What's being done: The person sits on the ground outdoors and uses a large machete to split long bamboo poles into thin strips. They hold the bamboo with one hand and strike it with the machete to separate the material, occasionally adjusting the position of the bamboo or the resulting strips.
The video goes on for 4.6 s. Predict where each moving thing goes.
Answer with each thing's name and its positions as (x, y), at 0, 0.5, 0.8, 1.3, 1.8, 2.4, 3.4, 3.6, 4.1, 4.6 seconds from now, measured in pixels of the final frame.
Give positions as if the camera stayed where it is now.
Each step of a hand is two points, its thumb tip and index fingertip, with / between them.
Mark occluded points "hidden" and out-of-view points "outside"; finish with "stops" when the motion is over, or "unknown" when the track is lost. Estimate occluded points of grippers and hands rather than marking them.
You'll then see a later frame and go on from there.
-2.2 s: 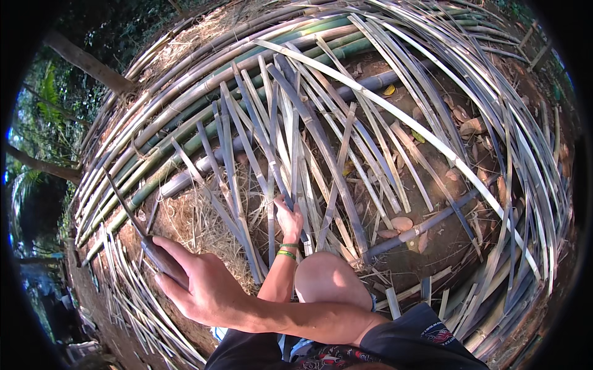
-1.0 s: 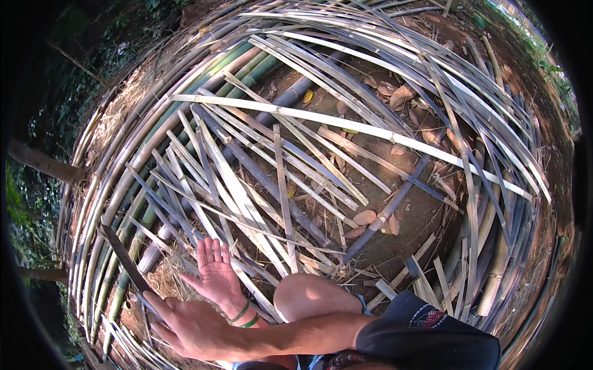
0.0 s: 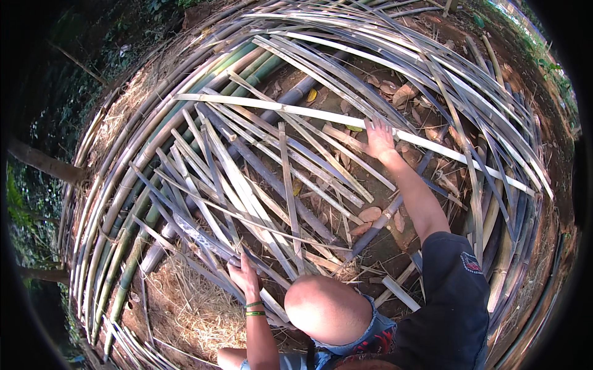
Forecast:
machete: (209, 243) (221, 239) (221, 241) (222, 243) (222, 242) (218, 248) (203, 327) (200, 316) (206, 302) (209, 294)
long pale bamboo strip: (375, 127) (353, 110) (406, 72) (452, 132) stops
wide bamboo slat with dark skin and tan inside: (332, 80) (332, 80) (332, 80) (332, 80) (327, 83) (155, 161) (465, 212) (525, 248) (506, 329) (465, 352)
left hand: (243, 254)/(242, 260) (253, 258)/(247, 263) (253, 260)/(248, 265) (254, 261)/(248, 264) (255, 262)/(247, 264) (252, 273)/(248, 278) (230, 330)/(224, 330) (229, 322)/(221, 323) (233, 307)/(227, 308) (240, 304)/(234, 304)
right hand: (365, 145)/(368, 119) (392, 128)/(392, 121) (419, 77)/(423, 70) (373, 125)/(385, 109) (372, 123)/(375, 119) (226, 199)/(232, 204) (459, 294)/(464, 290) (483, 312)/(482, 313) outside outside

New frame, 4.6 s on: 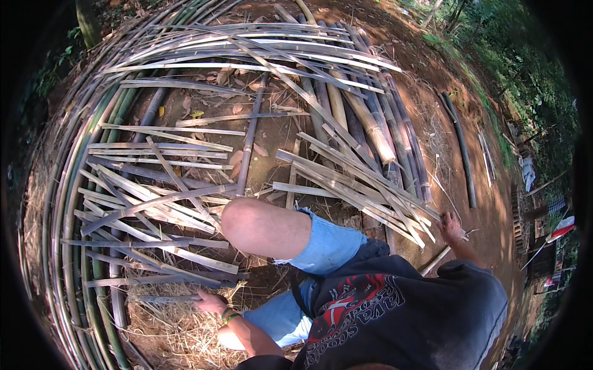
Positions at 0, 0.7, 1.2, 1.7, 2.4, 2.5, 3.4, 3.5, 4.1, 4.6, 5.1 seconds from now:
machete: (171, 299) (176, 305) (192, 350) outside outside outside (116, 369) (132, 360) (267, 356) (222, 352) (271, 352)
wide bamboo slat with dark skin and tan inside: (380, 178) (277, 102) (153, 312) (186, 364) (186, 362) (183, 362) (200, 369) outside (211, 368) stops
left hand: (197, 288)/(196, 296) (199, 293)/(202, 294) (219, 328)/(227, 330) (236, 347)/(239, 351) (239, 338)/(236, 349) (240, 339)/(235, 354) (252, 358)/(244, 356) (247, 357)/(244, 352) (247, 352)/(239, 346) (254, 350)/(247, 344) (259, 349)/(252, 343)
right hand: (438, 222)/(444, 217) (357, 159)/(356, 166) (199, 309)/(203, 309) (221, 349)/(215, 345) (238, 358)/(232, 354) (231, 363)/(227, 360) (152, 365)/(148, 358) (170, 351)/(165, 339) (255, 323)/(248, 310) (220, 328)/(223, 314) (249, 326)/(242, 308)

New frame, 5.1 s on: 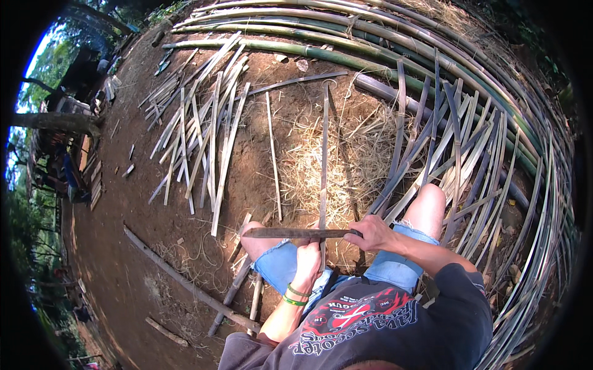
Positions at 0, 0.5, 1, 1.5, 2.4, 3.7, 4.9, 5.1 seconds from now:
machete: (304, 233) (339, 171) (333, 172) (330, 164) (296, 147) (289, 196) (338, 156) (306, 167)
wide bamboo slat with dark skin and tan inside: (324, 176) (326, 184) (313, 203) (295, 186) (314, 176) (327, 188) (314, 180) (307, 188)
left hand: (316, 227)/(322, 221) (316, 241)/(319, 232) (297, 268)/(296, 251) (242, 305)/(269, 220) (272, 238)/(265, 240) outside/(239, 344) outside/(234, 342) outside/(230, 340)
right hand: (346, 236)/(360, 235) (361, 192)/(370, 204) (355, 187)/(366, 200) (359, 203)/(360, 226) (331, 203)/(336, 219) (336, 233)/(339, 241) (350, 177)/(355, 196) (335, 187)/(347, 200)

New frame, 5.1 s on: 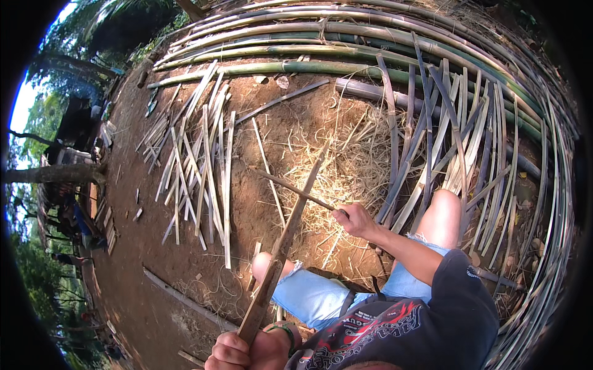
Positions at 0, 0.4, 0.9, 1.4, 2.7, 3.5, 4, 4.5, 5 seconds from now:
machete: (301, 192) (333, 177) (343, 162) (348, 166) (345, 157) (298, 164) (213, 147) (262, 167) (270, 187)
wide bamboo slat with dark skin and tan inside: (287, 236) (292, 232) (285, 220) (297, 204) (286, 184) (191, 232) (253, 236) (302, 234) (318, 229)
left hand: outside outside outside outside/(208, 369) outside/(168, 346) (109, 292)/(122, 264) (146, 338)/(160, 264) (185, 368)/(192, 293) outside/(211, 318)
right hand: (334, 208)/(350, 218) (344, 185)/(354, 198) (350, 173)/(357, 191) (359, 183)/(367, 201) (351, 171)/(355, 189) (338, 222)/(332, 242) (324, 248)/(324, 261) (335, 243)/(338, 254) (343, 245)/(346, 256)

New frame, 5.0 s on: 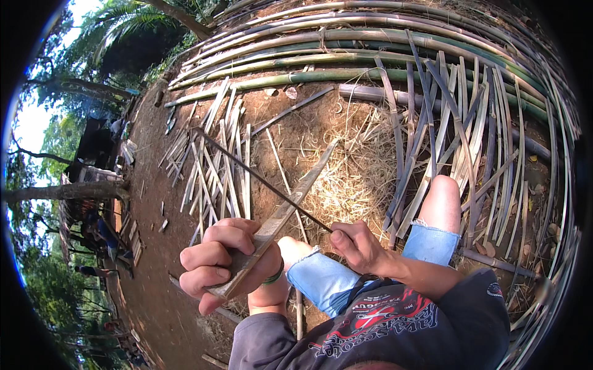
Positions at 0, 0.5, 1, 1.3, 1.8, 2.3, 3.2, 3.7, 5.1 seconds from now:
machete: (271, 187) (325, 176) (305, 180) (348, 164) (279, 187) (243, 253) (318, 180) (300, 190) (343, 184)
wide bamboo slat with dark skin and tan inside: (289, 205) (289, 216) (281, 222) (281, 221) (263, 232) (275, 231) (277, 223) (269, 225) (248, 226)
left hand: (201, 319)/(214, 269) (211, 335)/(227, 290) (207, 337)/(220, 299) (204, 333)/(215, 295) (194, 311)/(222, 310) (211, 324)/(243, 317) (201, 321)/(227, 317) (191, 318)/(217, 317) (122, 296)/(140, 312)
right hand: (333, 230)/(341, 243) (346, 203)/(355, 222) (341, 211)/(351, 225) (351, 175)/(359, 191) (319, 227)/(327, 242) (316, 273)/(331, 275) (330, 196)/(346, 210) (332, 199)/(345, 205) (354, 194)/(364, 209)

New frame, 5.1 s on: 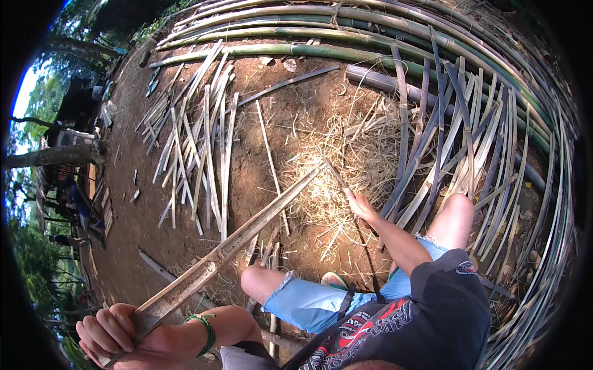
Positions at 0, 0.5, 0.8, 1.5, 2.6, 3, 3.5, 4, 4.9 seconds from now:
machete: (336, 176) (311, 170) (287, 151) (286, 100) (303, 218) (309, 206) (336, 126) (349, 98) (286, 240)
wide bamboo slat with dark skin and tan inside: (236, 240) (213, 249) (220, 277) (298, 163) (300, 152) (301, 157) (306, 171) (311, 187) (291, 174)
left hand: (89, 344)/(114, 362) (83, 329)/(106, 327) (150, 358)/(170, 356) (304, 264)/(281, 241) (312, 239)/(311, 232) (311, 248)/(308, 238) (316, 263)/(314, 256) (315, 278)/(314, 270) (308, 236)/(303, 221)
right hand: (347, 189)/(356, 206) (318, 197)/(316, 208) (281, 188)/(287, 197) (298, 156)/(310, 165) (357, 211)/(377, 201) (361, 200)/(380, 191) (374, 162)/(393, 162) (386, 135)/(403, 140) (346, 242)/(368, 231)

